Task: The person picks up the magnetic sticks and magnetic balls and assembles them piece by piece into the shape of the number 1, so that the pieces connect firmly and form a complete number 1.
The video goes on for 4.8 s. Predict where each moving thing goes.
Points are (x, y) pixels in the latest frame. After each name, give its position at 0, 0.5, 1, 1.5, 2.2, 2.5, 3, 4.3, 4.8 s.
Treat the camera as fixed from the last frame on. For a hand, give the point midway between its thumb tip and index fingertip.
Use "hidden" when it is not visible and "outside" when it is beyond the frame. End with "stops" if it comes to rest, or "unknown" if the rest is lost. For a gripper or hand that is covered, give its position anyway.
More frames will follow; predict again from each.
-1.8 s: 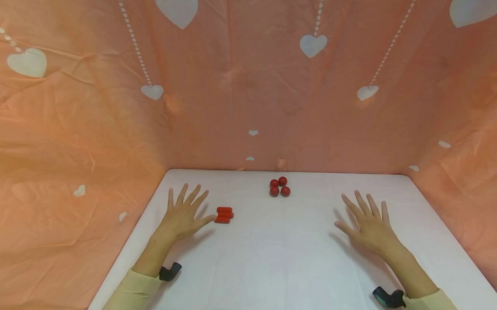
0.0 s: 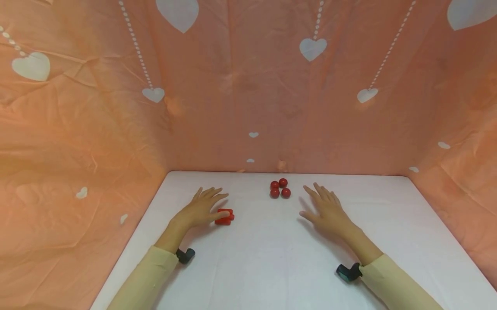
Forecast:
red magnetic stick: (225, 211) (225, 211) (225, 211) (225, 211) (226, 210) (230, 208) (236, 206) (251, 207) (258, 210)
left hand: (225, 205) (226, 207) (225, 209) (224, 212) (224, 211) (227, 209) (233, 208) (249, 210) (255, 213)
right hand: (299, 201) (293, 197) (292, 194) (287, 193) (284, 192) (283, 193) (283, 193) (284, 199) (281, 201)

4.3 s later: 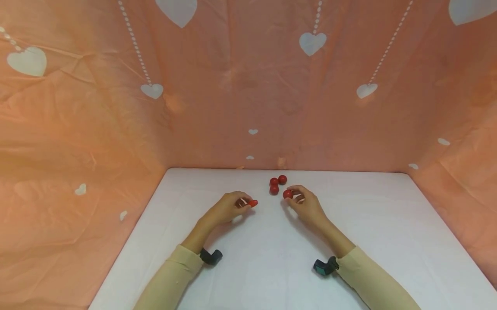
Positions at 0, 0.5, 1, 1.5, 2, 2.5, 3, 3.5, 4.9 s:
red magnetic stick: (251, 204) (258, 207) (265, 209) (268, 211) (270, 212) (270, 212) (272, 213) (276, 214) (280, 214)
red magnetic ball: (287, 195) (283, 198) (282, 199) (280, 201) (280, 201) (279, 203) (280, 204) (284, 203) (288, 203)
left hand: (248, 207) (255, 210) (263, 212) (266, 214) (267, 215) (267, 215) (268, 216) (266, 209) (271, 190)
right hand: (284, 195) (280, 198) (280, 200) (278, 201) (278, 203) (276, 203) (276, 206) (280, 204) (283, 204)

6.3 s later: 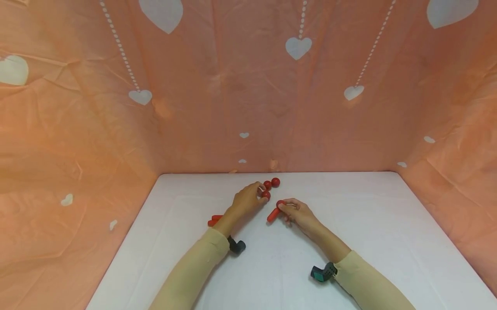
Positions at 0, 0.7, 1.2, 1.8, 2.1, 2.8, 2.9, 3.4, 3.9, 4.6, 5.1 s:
red magnetic ball: (266, 195) (263, 201) (260, 208) (259, 215) (260, 217) (262, 218) (262, 218) (262, 216) stops
left hand: (263, 196) (261, 202) (258, 209) (257, 217) (257, 220) (259, 220) (259, 220) (260, 219) stops
right hand: (276, 206) (276, 206) (276, 206) (276, 205) (277, 205) (278, 203) (278, 203) (278, 203) (277, 203) (272, 206) (266, 211)

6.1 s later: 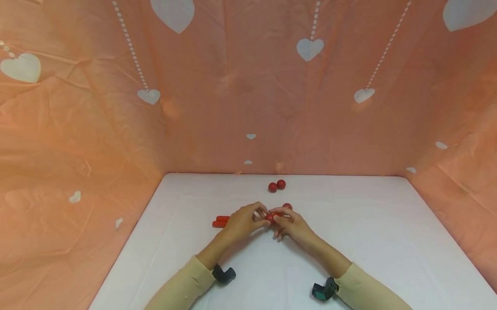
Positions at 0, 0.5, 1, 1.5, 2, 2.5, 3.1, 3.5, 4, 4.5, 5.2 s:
red magnetic stick: (224, 219) (224, 219) (224, 219) (224, 219) (224, 219) (224, 219) (226, 219) (226, 219) (229, 215) (237, 218) (248, 221)
left hand: (266, 220) (260, 215) (247, 211) (237, 211) (229, 213) (223, 217) (223, 219) (223, 219) (226, 217) (234, 220) (244, 223)

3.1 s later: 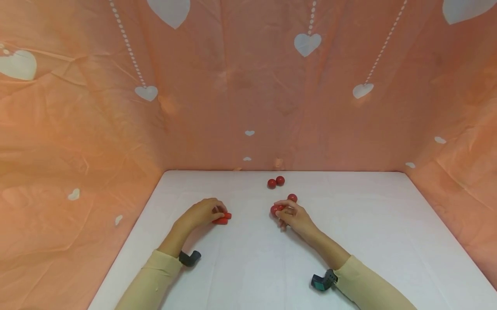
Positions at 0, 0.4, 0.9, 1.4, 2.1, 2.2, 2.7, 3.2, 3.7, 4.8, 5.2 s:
red magnetic stick: (224, 216) (225, 216) (227, 212) (235, 214) (246, 218) (247, 218) (255, 218) (263, 218) (265, 219) stops
left hand: (222, 215) (222, 215) (225, 214) (233, 217) (243, 220) (244, 220) (253, 222) (259, 221) (262, 221) (265, 219) (264, 215)

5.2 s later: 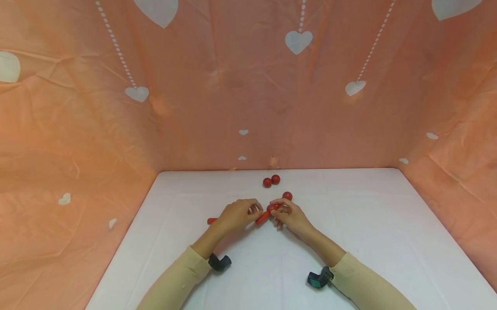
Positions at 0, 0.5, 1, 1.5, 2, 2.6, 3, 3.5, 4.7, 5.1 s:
red magnetic ball: (267, 182) (267, 182) (267, 182) (267, 182) (267, 182) (268, 181) (266, 183) (263, 184) (260, 191) (258, 196)
left hand: (259, 214) (257, 202) (256, 189) (259, 184) (262, 182) (264, 183) (263, 184) (260, 184) (258, 192) (255, 197)

